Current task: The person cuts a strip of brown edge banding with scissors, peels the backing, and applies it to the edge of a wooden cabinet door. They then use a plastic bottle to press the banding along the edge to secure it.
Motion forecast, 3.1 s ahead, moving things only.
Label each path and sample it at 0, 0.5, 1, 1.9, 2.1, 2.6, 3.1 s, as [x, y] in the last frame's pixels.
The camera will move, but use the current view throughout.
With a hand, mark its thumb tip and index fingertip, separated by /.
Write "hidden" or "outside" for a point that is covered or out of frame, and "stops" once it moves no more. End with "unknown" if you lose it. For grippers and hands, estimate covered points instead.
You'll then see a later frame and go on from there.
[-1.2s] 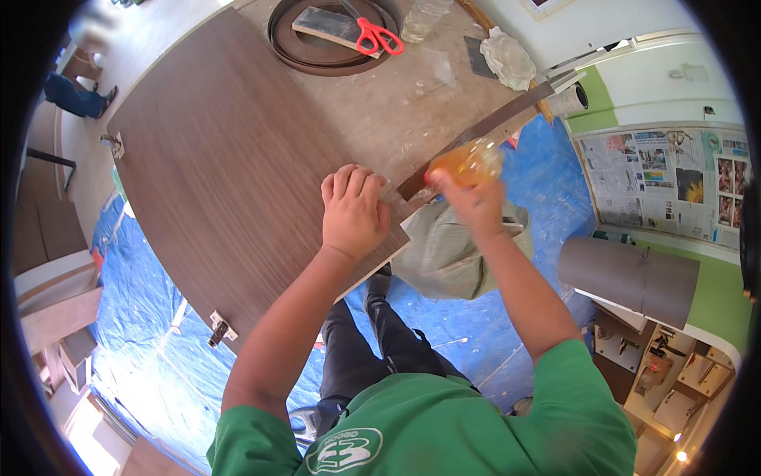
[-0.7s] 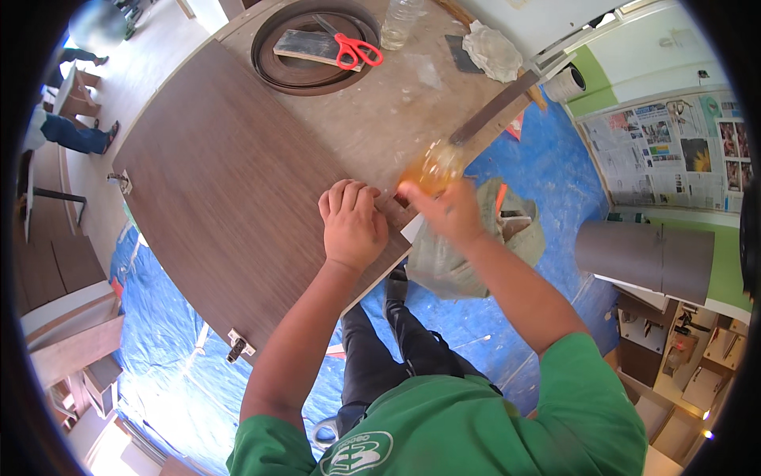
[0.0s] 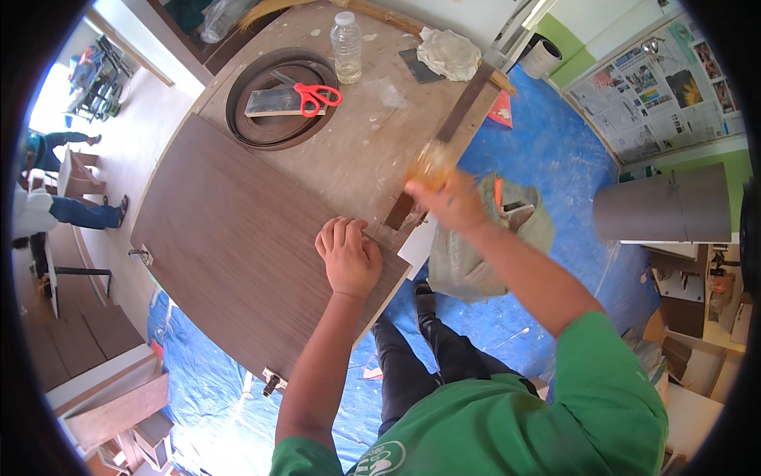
plastic bottle of amber liquid with red cap: [430, 170] [450, 154] [444, 162] [493, 202] [507, 216] [460, 139] [403, 115]
right hand: [409, 187]/[419, 171] [420, 181]/[428, 174] [421, 182]/[425, 179] [513, 183]/[489, 193] [522, 191]/[492, 214] [435, 127]/[447, 138] [379, 119]/[405, 112]

